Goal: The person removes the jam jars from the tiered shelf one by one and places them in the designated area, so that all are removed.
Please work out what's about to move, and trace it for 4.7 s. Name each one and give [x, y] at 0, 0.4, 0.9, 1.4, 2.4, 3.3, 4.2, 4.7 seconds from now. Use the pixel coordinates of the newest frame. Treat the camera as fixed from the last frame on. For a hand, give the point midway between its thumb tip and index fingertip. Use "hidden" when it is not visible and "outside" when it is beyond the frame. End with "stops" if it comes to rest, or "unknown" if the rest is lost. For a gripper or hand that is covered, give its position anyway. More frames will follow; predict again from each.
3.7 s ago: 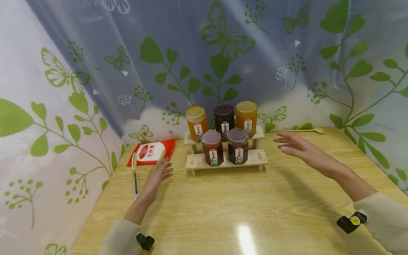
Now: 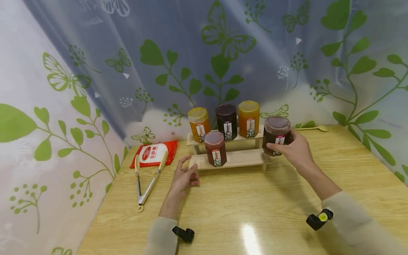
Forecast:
dark brown jam jar with pale lid: [276, 136] [299, 136] [320, 140] [332, 140] stops
right hand: [269, 136] [290, 136] [312, 137] [328, 136] [327, 137] [333, 119] [284, 135] [262, 146]

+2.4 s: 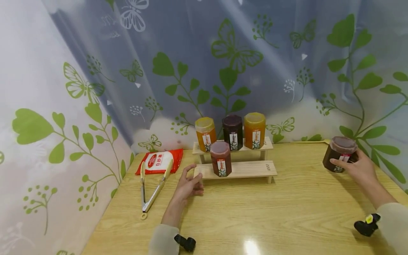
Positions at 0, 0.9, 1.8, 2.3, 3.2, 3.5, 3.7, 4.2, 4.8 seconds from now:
right hand: [334, 150] [340, 132] [290, 147] [267, 157] [233, 159] [226, 159] [223, 159] stops

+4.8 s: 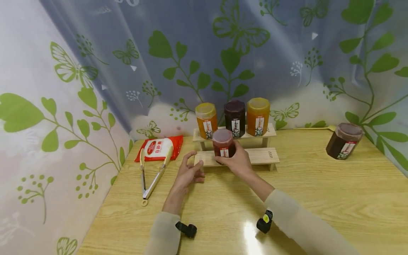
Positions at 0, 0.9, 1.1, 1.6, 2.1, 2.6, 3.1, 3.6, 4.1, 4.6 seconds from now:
red jam jar: [223, 145] [225, 147] [225, 147] [225, 147] [230, 149] [250, 142] [279, 132] [297, 132] [309, 138] [311, 141]
right hand: [221, 148] [223, 149] [223, 149] [223, 149] [226, 151] [244, 143] [270, 132] [288, 132] [299, 137] [302, 140]

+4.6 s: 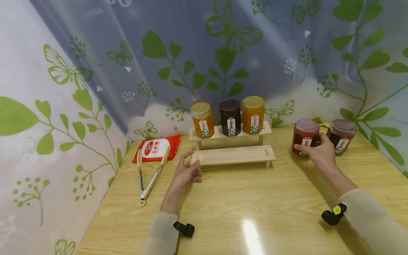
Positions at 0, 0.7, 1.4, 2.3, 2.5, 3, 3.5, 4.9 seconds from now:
orange jam jar with yellow lid: [253, 115] [253, 115] [253, 115] [253, 115] [253, 115] [253, 115] [253, 114] [302, 117]
right hand: [298, 137] [299, 137] [299, 135] [273, 111] [262, 114] [249, 116] [248, 119] [289, 117]

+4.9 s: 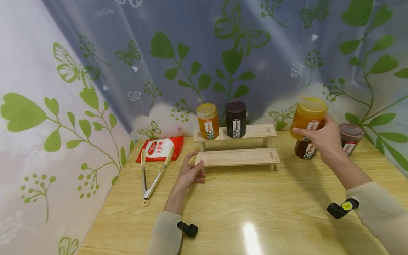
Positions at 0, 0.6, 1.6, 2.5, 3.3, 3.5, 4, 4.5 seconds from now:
orange jam jar with yellow lid: [308, 120] [342, 134] [366, 159] [361, 159] [357, 160] stops
right hand: [295, 120] [325, 132] [352, 152] [343, 156] [363, 140] [365, 134] [333, 118] [288, 118]

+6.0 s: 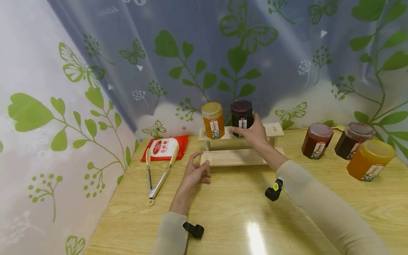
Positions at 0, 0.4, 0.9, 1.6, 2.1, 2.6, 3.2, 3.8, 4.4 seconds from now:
dark purple jam jar: [242, 118] [245, 120] [253, 125] [274, 135] [303, 145] [323, 156] [327, 161] stops
right hand: [239, 122] [242, 125] [248, 128] [268, 135] [295, 143] [315, 153] [320, 157] [321, 157] [325, 140]

